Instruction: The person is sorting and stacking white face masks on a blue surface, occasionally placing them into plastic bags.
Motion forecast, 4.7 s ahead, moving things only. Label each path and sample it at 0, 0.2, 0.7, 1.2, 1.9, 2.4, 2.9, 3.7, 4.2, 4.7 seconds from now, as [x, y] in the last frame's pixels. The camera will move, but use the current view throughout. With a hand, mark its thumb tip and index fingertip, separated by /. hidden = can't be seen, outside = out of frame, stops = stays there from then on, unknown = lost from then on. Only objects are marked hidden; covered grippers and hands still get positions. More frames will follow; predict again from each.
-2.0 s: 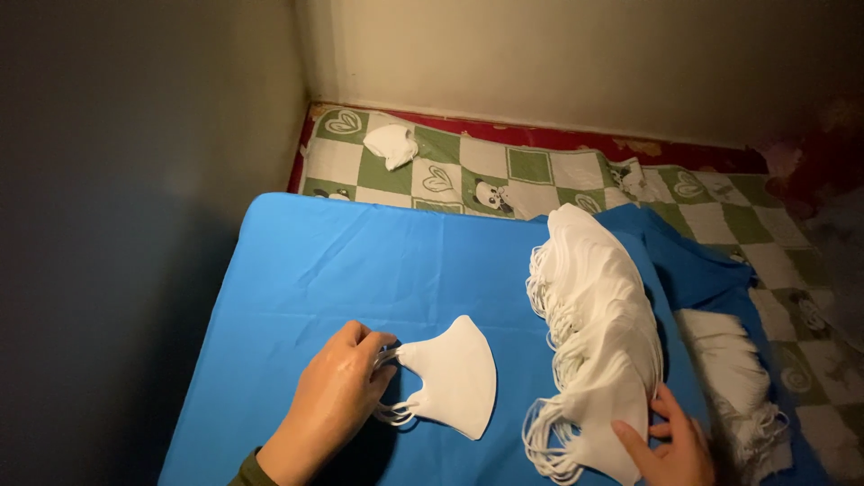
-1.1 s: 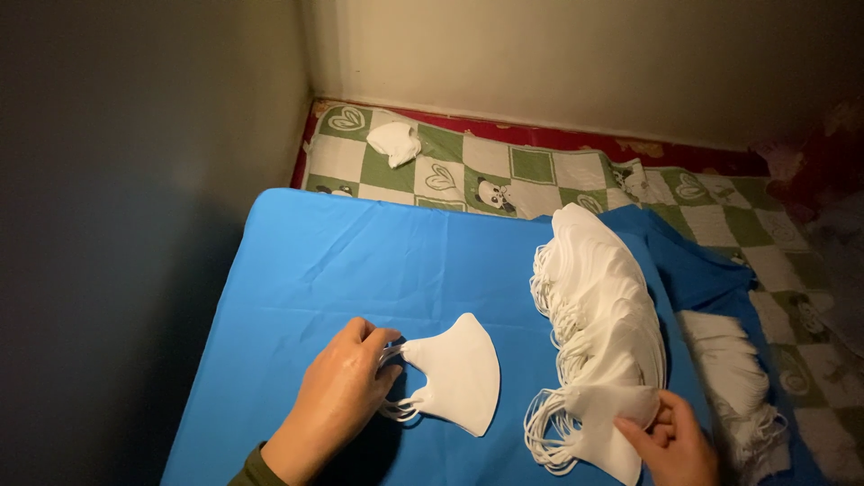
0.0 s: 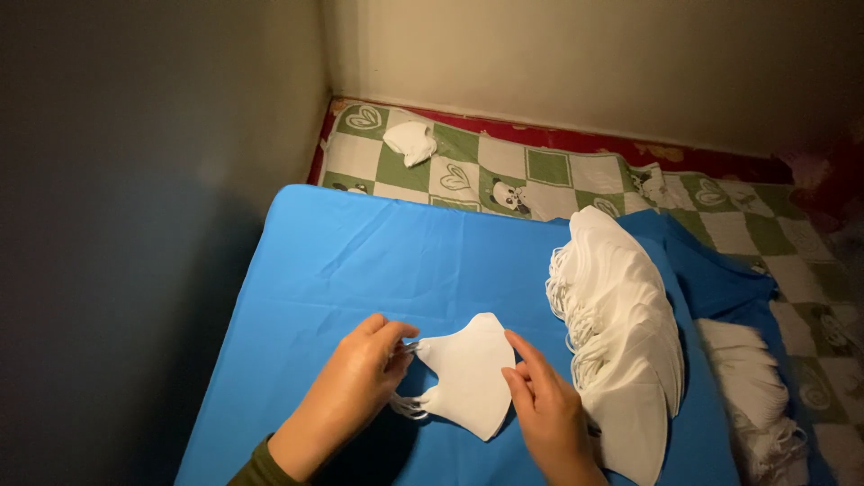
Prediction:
white face mask: [630, 427] [630, 427] [630, 427] [628, 430] [619, 433] [592, 453] [487, 377] [469, 369] [479, 358] [479, 358]
left hand: [409, 361]/[416, 340] [405, 366]/[414, 342] [403, 370]/[412, 337] [417, 358]/[414, 322] [416, 361]/[416, 325] [474, 460]/[490, 352] [413, 357]/[422, 338] [396, 362]/[410, 340] [412, 366]/[408, 326] [414, 366]/[409, 328]
right hand: [507, 377]/[510, 336] [505, 371]/[505, 337] [523, 379]/[529, 337] [639, 440]/[673, 410] [634, 433]/[649, 422] [628, 480]/[647, 461] [522, 394]/[518, 354] [499, 389]/[501, 360] [636, 428]/[663, 402] [632, 436]/[668, 408]

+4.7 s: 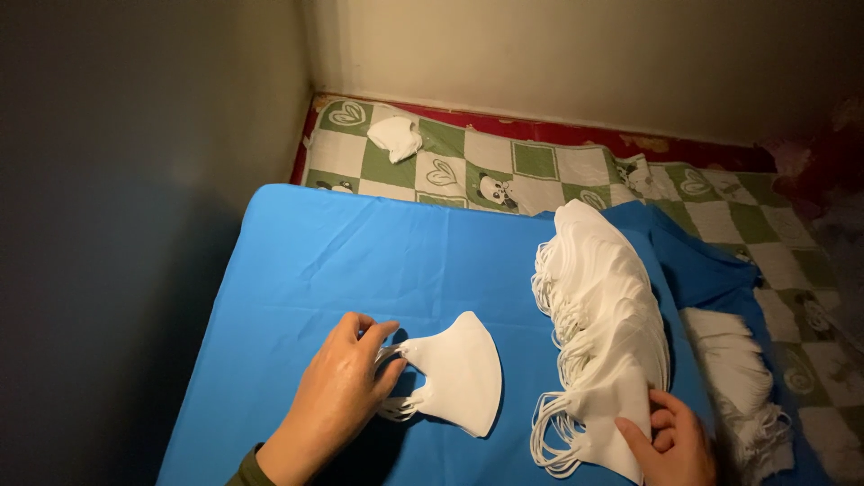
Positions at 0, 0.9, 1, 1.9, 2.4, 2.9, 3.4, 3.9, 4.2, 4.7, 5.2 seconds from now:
white face mask: [612, 424] [494, 401] [473, 378] [452, 375] [461, 374] [461, 374] [461, 374] [461, 374] [461, 374] [461, 374] hidden
white face mask: hidden hidden hidden [604, 427] [604, 427] [612, 425] [612, 425] [610, 428] [610, 429] [619, 451] [466, 385]
left hand: [400, 368]/[393, 329] [423, 411]/[452, 360] [409, 380]/[425, 341] [382, 375]/[396, 348] [402, 365]/[394, 325] [402, 362]/[395, 326] [401, 366]/[397, 327] [402, 368]/[401, 328] [402, 369]/[401, 328] [440, 424]/[450, 343] [404, 370]/[412, 341]
right hand: [620, 429]/[655, 400] [547, 415]/[548, 375] [519, 392]/[525, 338] [488, 377]/[481, 345] [596, 411]/[614, 377] [623, 426]/[653, 398] [625, 424]/[650, 398] [622, 427]/[654, 414] [624, 423]/[661, 424] [663, 457]/[673, 425] [513, 389]/[516, 345]

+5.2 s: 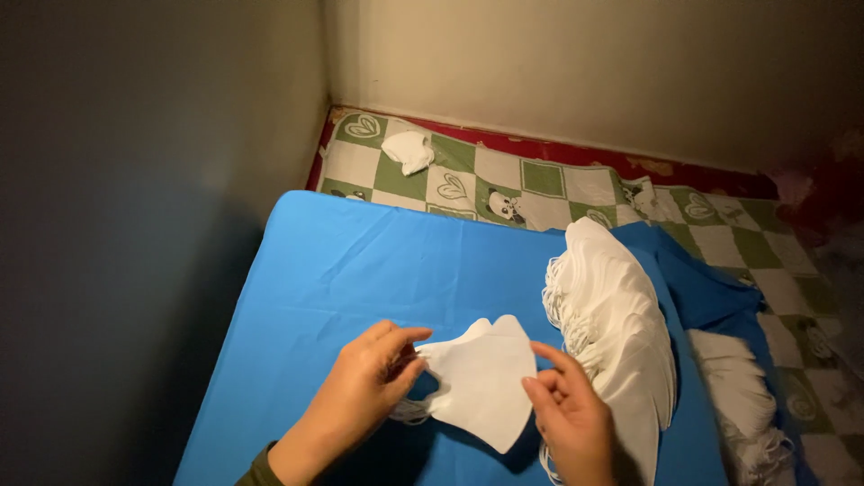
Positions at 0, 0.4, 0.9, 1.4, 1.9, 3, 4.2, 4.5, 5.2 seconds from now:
white face mask: [486, 383] [469, 378] [469, 375] [479, 378] [479, 378] [479, 378] [479, 378] [479, 378] hidden
white face mask: [632, 437] [632, 437] [632, 437] [632, 437] [619, 434] [616, 434] [612, 481] [506, 403] [468, 378]
left hand: [422, 368]/[432, 340] [410, 367]/[418, 345] [393, 378]/[410, 345] [414, 359]/[410, 324] [416, 358]/[412, 328] [416, 366]/[415, 329] [475, 461]/[492, 372] [433, 388]/[451, 351] [397, 375]/[408, 343]
right hand: [527, 392]/[531, 349] [508, 379]/[504, 351] [503, 382]/[495, 352] [630, 436]/[652, 408] [628, 443]/[656, 417] [618, 430]/[650, 404] [666, 484]/[644, 478] [551, 408]/[561, 355] [503, 377]/[496, 346]

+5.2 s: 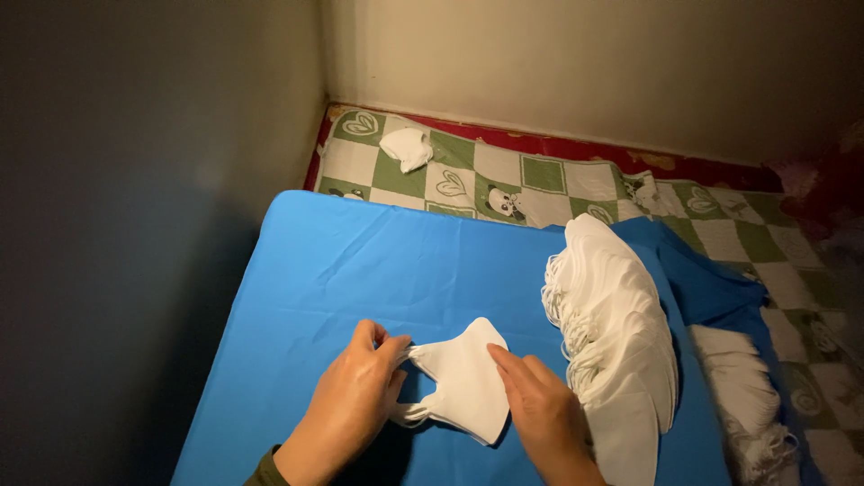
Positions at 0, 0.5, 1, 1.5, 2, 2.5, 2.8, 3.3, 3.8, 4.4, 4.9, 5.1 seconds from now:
white face mask: [626, 437] [619, 440] [612, 443] [615, 449] [504, 400] [468, 385] [468, 382] [486, 377] [486, 377] [486, 377] [486, 377] hidden
white face mask: hidden hidden hidden hidden hidden [638, 392] [638, 392] [638, 392] [630, 398] [620, 416] [508, 414] [489, 391]
left hand: [396, 378]/[406, 345] [410, 371]/[402, 325] [415, 363]/[402, 316] [424, 370]/[425, 331] [436, 425]/[456, 349] [405, 370]/[413, 348] [396, 379]/[410, 346] [405, 376]/[403, 335] [411, 364]/[405, 329] [430, 377]/[432, 332] [440, 432]/[462, 361] [417, 368]/[427, 338]
right hand: [502, 379]/[494, 347] [566, 403]/[572, 369] [622, 442]/[658, 409] [667, 464]/[661, 444] [547, 407]/[544, 370] [503, 383]/[500, 348] [499, 386]/[489, 354] [558, 399]/[562, 363] [634, 401]/[660, 373] [663, 439]/[657, 418] [552, 418]/[555, 403] [524, 395]/[531, 348]

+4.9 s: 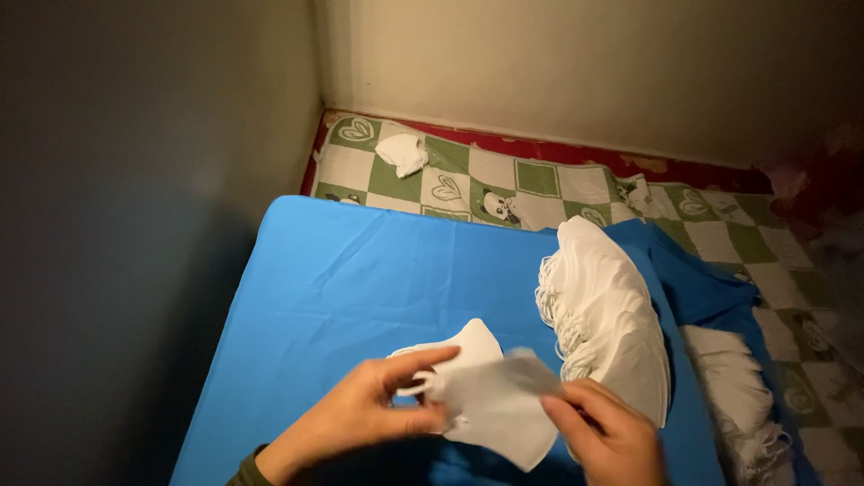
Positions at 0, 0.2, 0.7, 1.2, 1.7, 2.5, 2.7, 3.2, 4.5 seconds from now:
white face mask: [504, 408] [485, 386] [466, 379] [471, 379] [471, 379] [471, 379] [471, 379] hidden hidden
white face mask: hidden [632, 387] [632, 387] [632, 387] [626, 389] [624, 402] [618, 416] [489, 374] [473, 377]
left hand: [436, 426]/[458, 356] [414, 364]/[423, 334] [396, 378]/[408, 340] [406, 376]/[407, 333] [415, 364]/[409, 321] [425, 371]/[423, 324] [440, 380]/[439, 330] [428, 376]/[442, 338] [413, 360]/[409, 321]
right hand: [548, 413]/[551, 398] [520, 390]/[527, 344] [496, 378]/[499, 347] [509, 389]/[513, 355] [628, 393]/[658, 362] [654, 415]/[670, 377] [663, 437]/[661, 412] [528, 387]/[534, 337] [640, 395]/[665, 364]

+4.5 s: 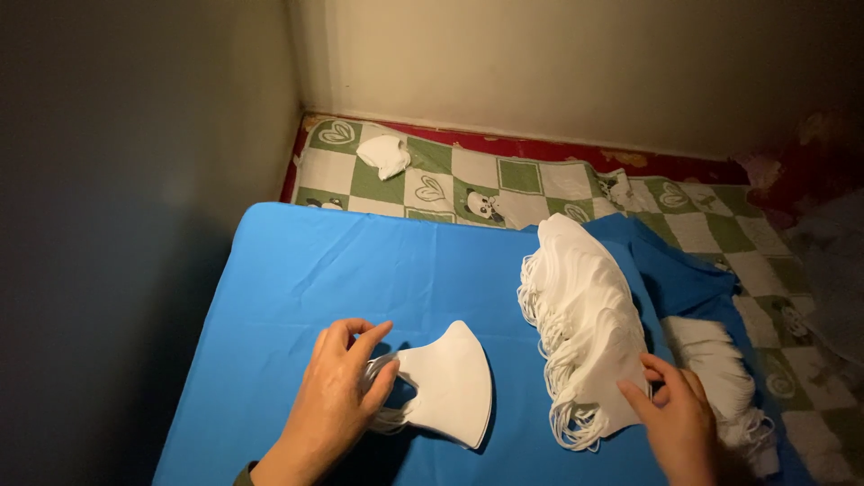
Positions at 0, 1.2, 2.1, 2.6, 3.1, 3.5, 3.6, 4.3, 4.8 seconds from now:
white face mask: [612, 379] [568, 415] [450, 384] [455, 384] [455, 384] [455, 384] [455, 384] [455, 384] hidden
white face mask: hidden [615, 368] [615, 368] [615, 368] [613, 374] [611, 374] [611, 376] [591, 415] [454, 391]
left hand: [394, 369]/[389, 330] [430, 414]/[437, 353] [384, 382]/[394, 346] [396, 370]/[384, 330] [395, 367]/[384, 326] [395, 367]/[385, 327] [395, 368]/[385, 328] [419, 395]/[422, 342] [402, 385]/[419, 345]
right hand: [624, 391]/[647, 360] [659, 449]/[623, 414] [486, 385]/[476, 355] [579, 400]/[590, 369] [618, 392]/[642, 359] [614, 392]/[643, 354] [616, 392]/[640, 359] [612, 428]/[629, 400] [489, 404]/[499, 357]

